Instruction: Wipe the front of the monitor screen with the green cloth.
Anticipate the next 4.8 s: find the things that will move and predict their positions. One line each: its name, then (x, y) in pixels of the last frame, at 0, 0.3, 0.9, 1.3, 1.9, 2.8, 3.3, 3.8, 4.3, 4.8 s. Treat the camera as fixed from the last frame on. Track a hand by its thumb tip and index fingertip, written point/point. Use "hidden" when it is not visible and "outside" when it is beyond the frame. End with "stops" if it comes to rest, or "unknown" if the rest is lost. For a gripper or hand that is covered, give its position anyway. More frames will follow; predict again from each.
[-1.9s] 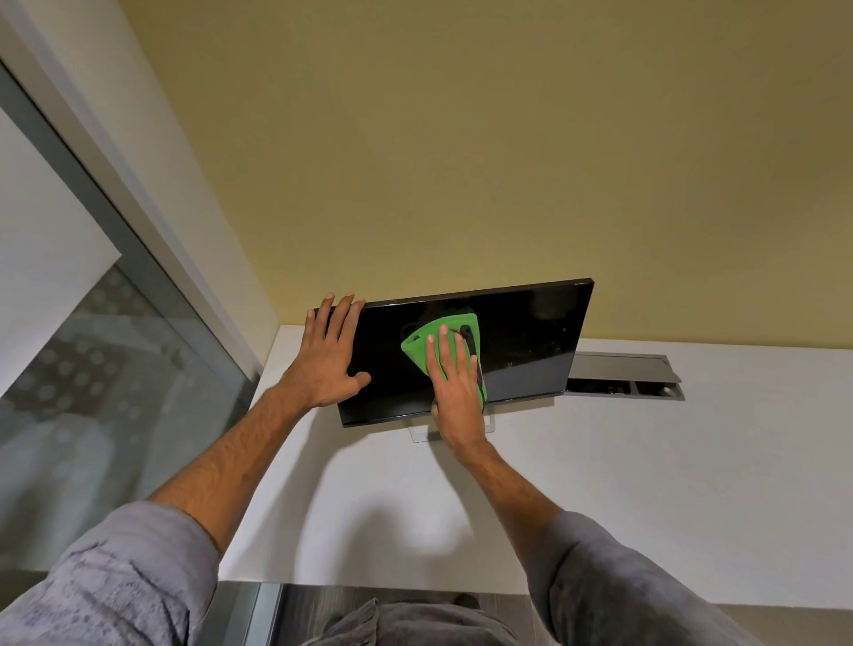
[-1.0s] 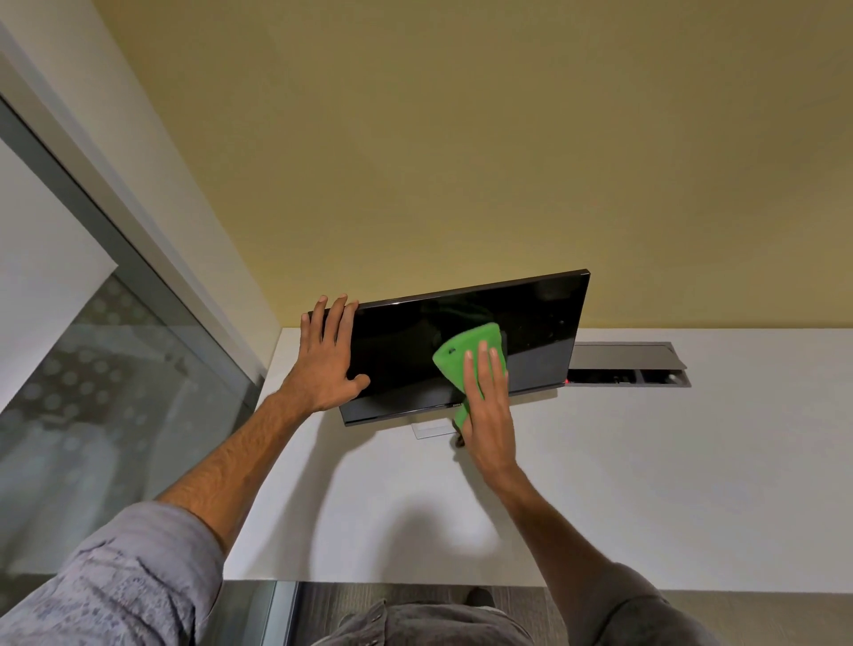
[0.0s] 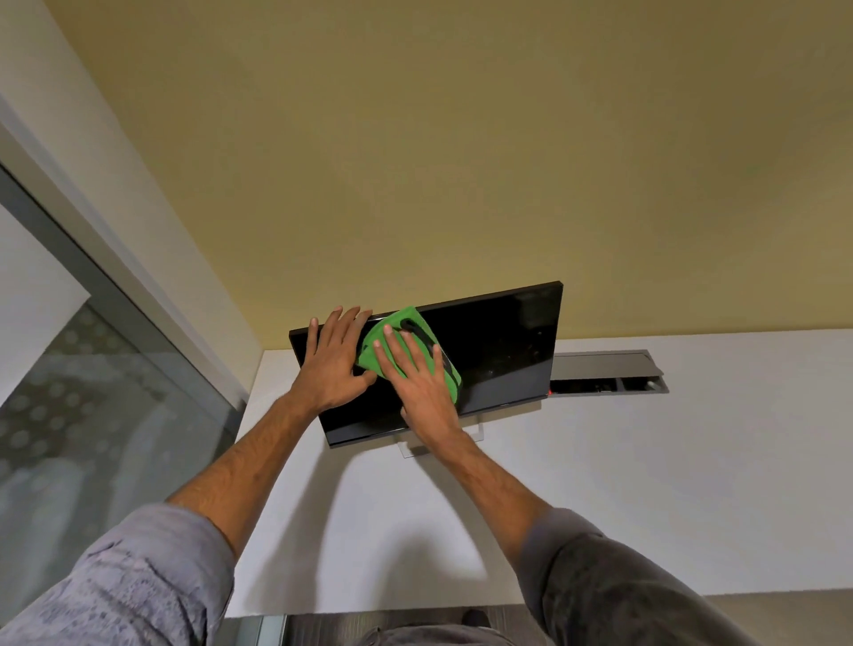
green cloth: (409, 352) (459, 342) (500, 343) (429, 362) (536, 336) (496, 354) (478, 377) (525, 355) (498, 372) (417, 392)
left hand: (375, 370)/(365, 311) (372, 373)/(365, 311) (374, 377)/(365, 312) (380, 378)/(365, 311) (389, 363)/(367, 310) (384, 368)/(366, 311) (384, 371)/(366, 313) (390, 370)/(369, 316) (422, 345)/(412, 302) (418, 355)/(412, 304)
right hand: (422, 401)/(391, 337) (472, 389)/(452, 326) (503, 376)/(512, 316) (442, 407)/(423, 346) (536, 362)/(564, 314) (506, 384)/(515, 327) (478, 398)/(497, 346) (525, 374)/(552, 335) (498, 384)/(529, 347) (415, 404)/(447, 364)

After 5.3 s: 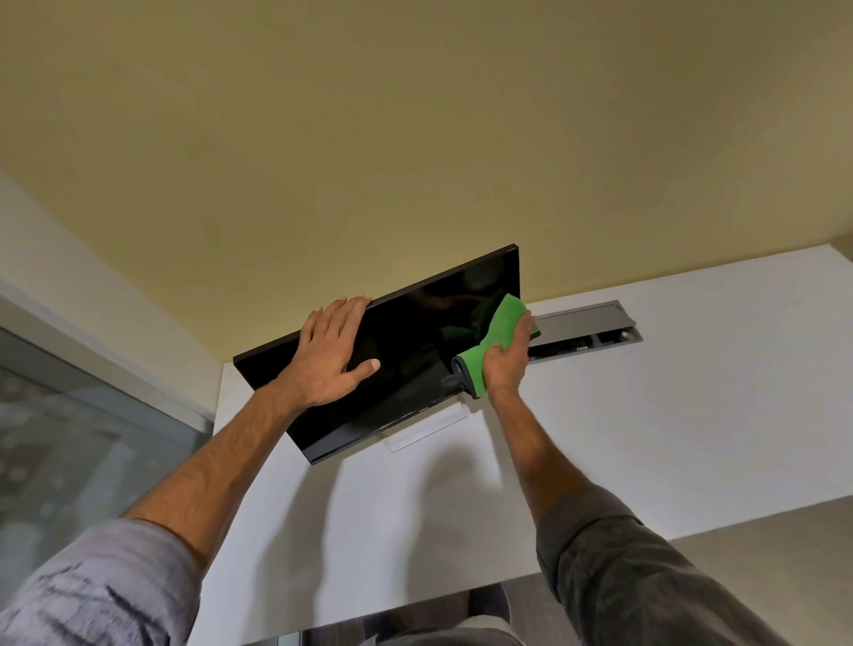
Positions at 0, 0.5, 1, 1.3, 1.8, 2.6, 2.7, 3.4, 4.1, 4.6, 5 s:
green cloth: (494, 344) (424, 394) (432, 437) (462, 373) (364, 435) (485, 308) (479, 288) (499, 349) (464, 408) (495, 417) (441, 414)
right hand: (500, 357)/(528, 320) (421, 414)/(447, 367) (432, 442)/(462, 416) (465, 381)/(492, 354) (372, 437)/(400, 410) (488, 322)/(510, 283) (479, 310)/(499, 262) (493, 357)/(518, 327) (459, 409)/(477, 387) (494, 422)/(519, 390) (437, 408)/(462, 392)

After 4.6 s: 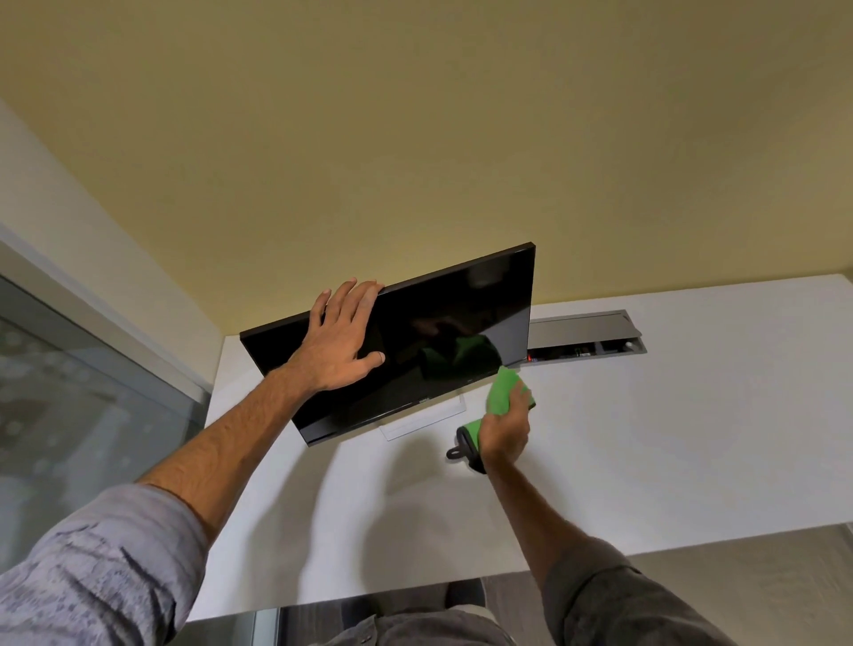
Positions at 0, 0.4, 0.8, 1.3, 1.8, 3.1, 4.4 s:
green cloth: (494, 416) (441, 407) (391, 457) (473, 393) (388, 416) (473, 267) (503, 305)
right hand: (494, 420)/(521, 391) (438, 401)/(464, 387) (386, 454)/(392, 428) (467, 394)/(489, 367) (390, 421)/(409, 380) (482, 296)/(466, 251) (489, 325)/(527, 284)

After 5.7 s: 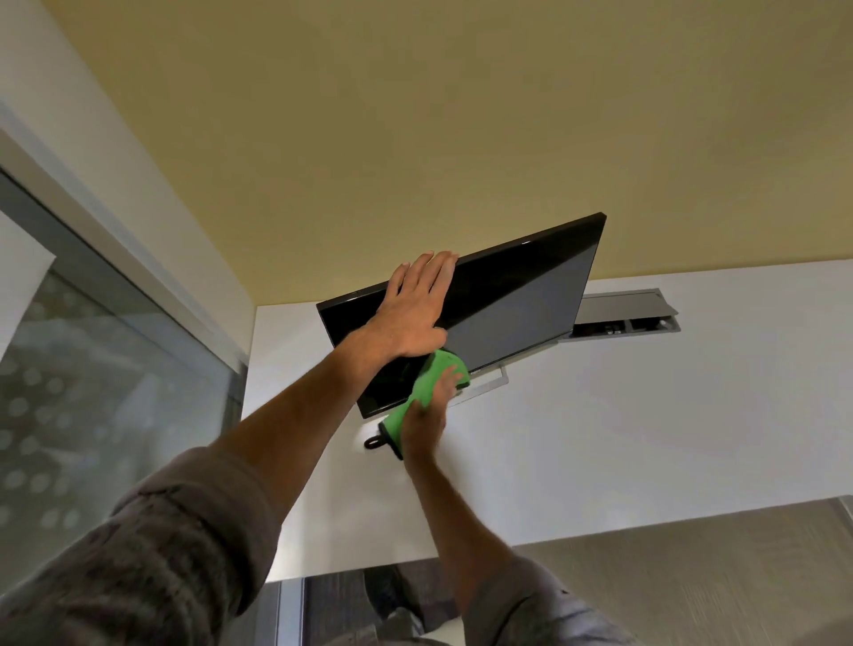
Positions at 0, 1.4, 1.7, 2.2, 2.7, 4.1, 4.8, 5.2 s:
green cloth: (424, 397) (428, 455) (527, 409) (532, 375) (533, 383) (483, 409) (469, 408) (439, 428)
left hand: (429, 331)/(449, 253) (374, 319)/(354, 276) (371, 311)/(360, 282) (371, 306)/(355, 285) (379, 306)/(358, 284) (380, 317)/(355, 283) stops
right hand: (412, 409)/(439, 369) (451, 461)/(435, 423) (530, 421)/(521, 382) (519, 379)/(511, 365) (539, 398)/(519, 361) (495, 418)/(476, 384) (478, 424)/(471, 386) (453, 435)/(433, 402)

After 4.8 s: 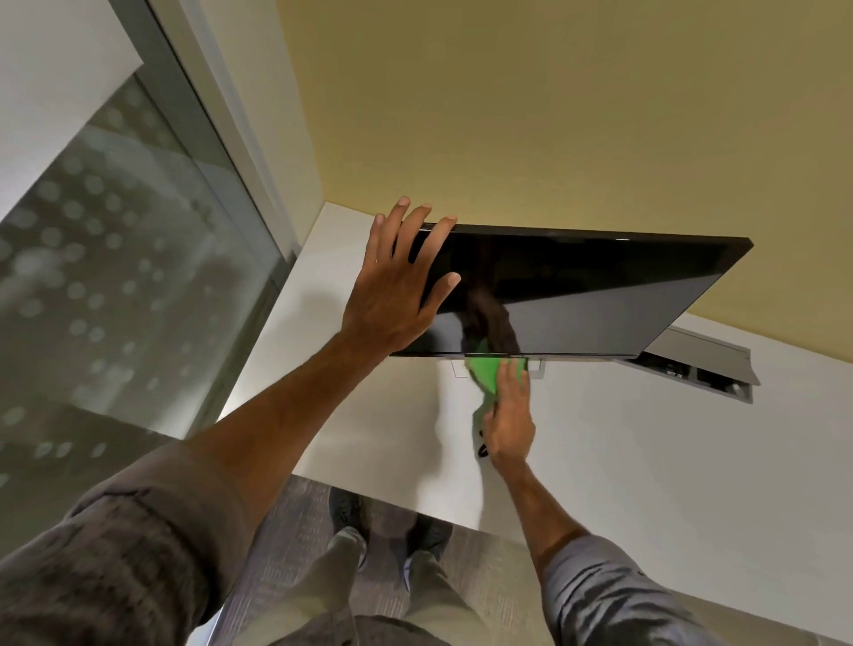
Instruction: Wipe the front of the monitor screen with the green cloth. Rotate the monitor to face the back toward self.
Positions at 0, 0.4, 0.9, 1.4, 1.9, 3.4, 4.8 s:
green cloth: (494, 389) (458, 396) (458, 391) (485, 402) (482, 432) (553, 491) (553, 491)
left hand: (449, 263)/(436, 218) (443, 264)/(437, 218) (429, 260)/(434, 216) (434, 262)/(433, 216) (438, 264)/(435, 218) (459, 269)/(441, 227) (467, 327)/(431, 262)
right hand: (496, 407)/(505, 368) (467, 407)/(460, 368) (451, 405)/(440, 365) (472, 412)/(480, 373) (489, 461)/(469, 414) (632, 344)/(634, 290) (651, 234)/(669, 212)

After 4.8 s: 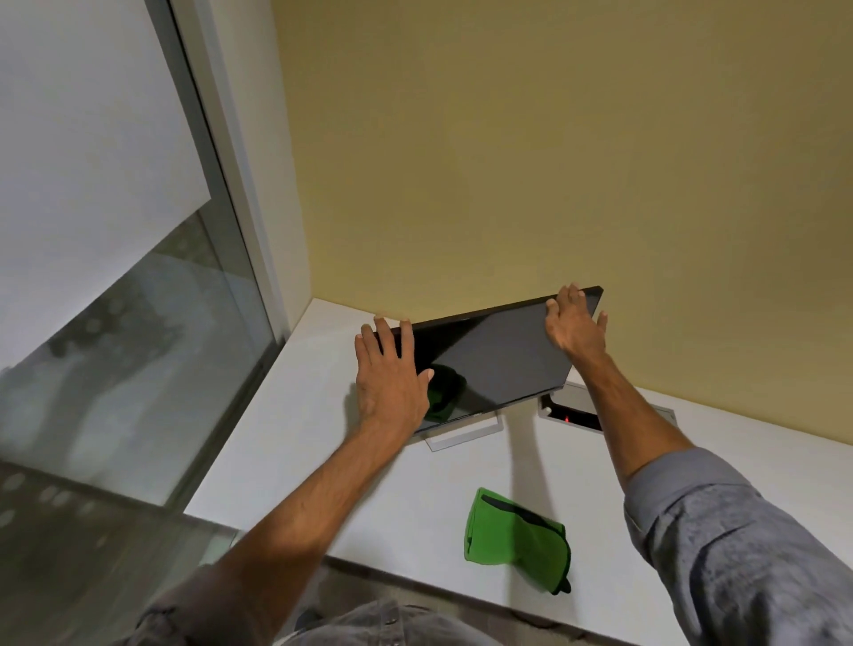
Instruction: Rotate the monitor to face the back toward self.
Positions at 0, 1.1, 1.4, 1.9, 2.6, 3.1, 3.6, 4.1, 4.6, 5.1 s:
black monitor with silver stand: (486, 362) (471, 357) (465, 357) (471, 358) (468, 371) (467, 369) (467, 369) (468, 368) (462, 363) (455, 358)
right hand: (554, 304)/(567, 291) (516, 282)/(520, 262) (500, 279)/(502, 258) (501, 279)/(504, 258) (454, 381)/(450, 349) (445, 390)/(445, 365) (451, 397)/(448, 378) (464, 401)/(459, 389) (498, 401)/(485, 388) (478, 391)/(496, 360)

